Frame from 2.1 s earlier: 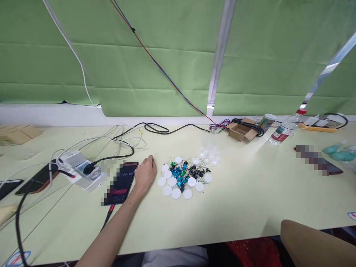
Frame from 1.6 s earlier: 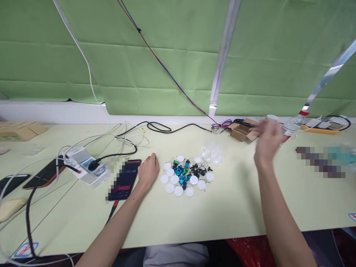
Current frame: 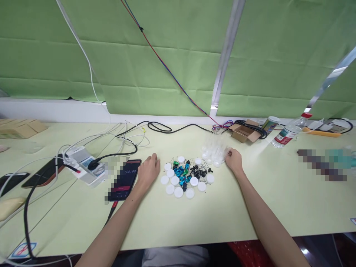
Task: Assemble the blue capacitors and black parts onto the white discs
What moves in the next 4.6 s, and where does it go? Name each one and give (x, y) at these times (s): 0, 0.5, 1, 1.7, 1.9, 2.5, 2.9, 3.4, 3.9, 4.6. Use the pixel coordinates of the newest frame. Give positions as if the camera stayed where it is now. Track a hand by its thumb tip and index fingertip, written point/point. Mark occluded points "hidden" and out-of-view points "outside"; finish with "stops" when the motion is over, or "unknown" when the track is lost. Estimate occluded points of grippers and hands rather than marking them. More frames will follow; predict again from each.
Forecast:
blue capacitor with wire leads: hidden hidden hidden hidden hidden hidden hidden (178, 168) (173, 162) (172, 162)
left hand: (158, 160)/(157, 160) (158, 161)/(157, 161) (162, 160)/(163, 163) (171, 165)/(172, 166) (172, 164)/(173, 163) (178, 168)/(185, 166) (179, 169)/(183, 168) (180, 169)/(181, 170) (175, 162)/(175, 161) (177, 162)/(175, 163)
right hand: (227, 155)/(225, 154) (241, 145)/(239, 144) (189, 162)/(185, 160) (189, 167)/(185, 163) (188, 167)/(184, 165) (189, 167)/(184, 165) (188, 167)/(184, 165) (188, 167)/(185, 165) (189, 166)/(186, 164) (190, 161)/(186, 160)

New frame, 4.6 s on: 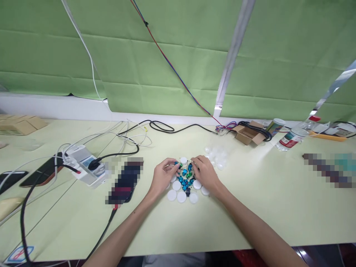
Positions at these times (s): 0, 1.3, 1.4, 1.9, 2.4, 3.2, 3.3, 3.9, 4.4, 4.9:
right hand: (194, 163)/(190, 161) (191, 159)/(189, 162) (191, 159)/(189, 163) (191, 160)/(189, 163) (190, 160)/(188, 163) (195, 159)/(191, 162) (195, 157)/(191, 160) (194, 152)/(191, 155) (187, 151)/(186, 151) (185, 152)/(183, 150)

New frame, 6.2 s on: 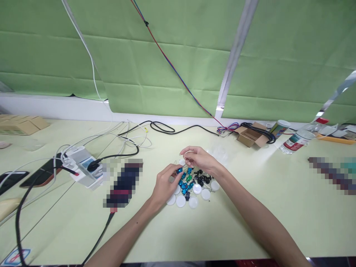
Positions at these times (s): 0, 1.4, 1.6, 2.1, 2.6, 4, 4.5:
blue capacitor with wire leads: (180, 171) (175, 165) (175, 165) (174, 166) stops
left hand: (182, 173)/(184, 168) (181, 167)/(180, 165) (180, 167)/(178, 165) (179, 168)/(177, 165) stops
right hand: (183, 158)/(182, 155) (184, 154)/(185, 156) (187, 161)/(185, 162) (188, 166)/(183, 170) (192, 165)/(178, 164) (183, 157)/(179, 159) (181, 160)/(180, 160)

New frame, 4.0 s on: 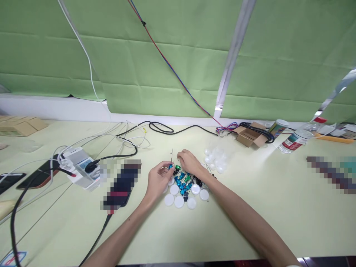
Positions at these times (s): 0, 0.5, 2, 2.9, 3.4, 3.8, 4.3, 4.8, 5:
blue capacitor with wire leads: (170, 167) (171, 167) (173, 167) (178, 168) (177, 169) stops
left hand: (176, 167)/(174, 165) (177, 168)/(174, 166) (179, 168)/(176, 167) (180, 171)/(180, 167) (179, 168)/(181, 171) stops
right hand: (182, 157)/(178, 159) (180, 160)/(178, 160) (180, 158)/(180, 161) (179, 160)/(181, 164) (177, 165)/(183, 168) (177, 166)/(183, 170) (177, 166)/(181, 170) stops

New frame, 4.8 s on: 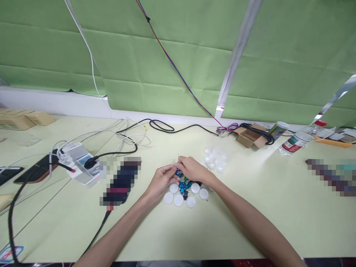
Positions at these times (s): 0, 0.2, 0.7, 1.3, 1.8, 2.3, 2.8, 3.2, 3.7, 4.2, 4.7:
blue capacitor with wire leads: (177, 170) (178, 170) (178, 169) (176, 169) (174, 167) stops
left hand: (181, 167)/(182, 170) (181, 168)/(182, 170) (180, 166)/(181, 170) (180, 166)/(180, 168) (178, 164)/(179, 166) (178, 165)/(179, 166) (176, 163)/(177, 166) stops
right hand: (175, 163)/(180, 169) (175, 164)/(180, 169) (176, 162)/(181, 169) (190, 168)/(188, 171) (189, 179)/(186, 180) (190, 180)/(185, 184) (190, 167)/(183, 167) (192, 164)/(185, 167) (196, 166)/(189, 169) (206, 169)/(197, 170) (209, 166)/(204, 165)

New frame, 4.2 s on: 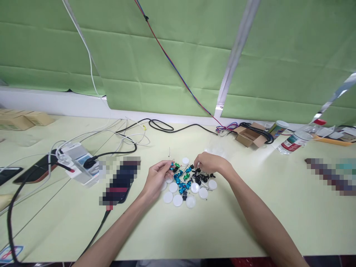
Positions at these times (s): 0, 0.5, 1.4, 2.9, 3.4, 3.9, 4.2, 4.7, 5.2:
right hand: (205, 168)/(197, 170) (208, 165)/(203, 165) (210, 171)/(204, 168) (184, 162)/(185, 167) (183, 163)/(184, 168) (183, 165)/(184, 169) (183, 166)/(184, 170) (181, 169)/(183, 174) (181, 169)/(182, 174)

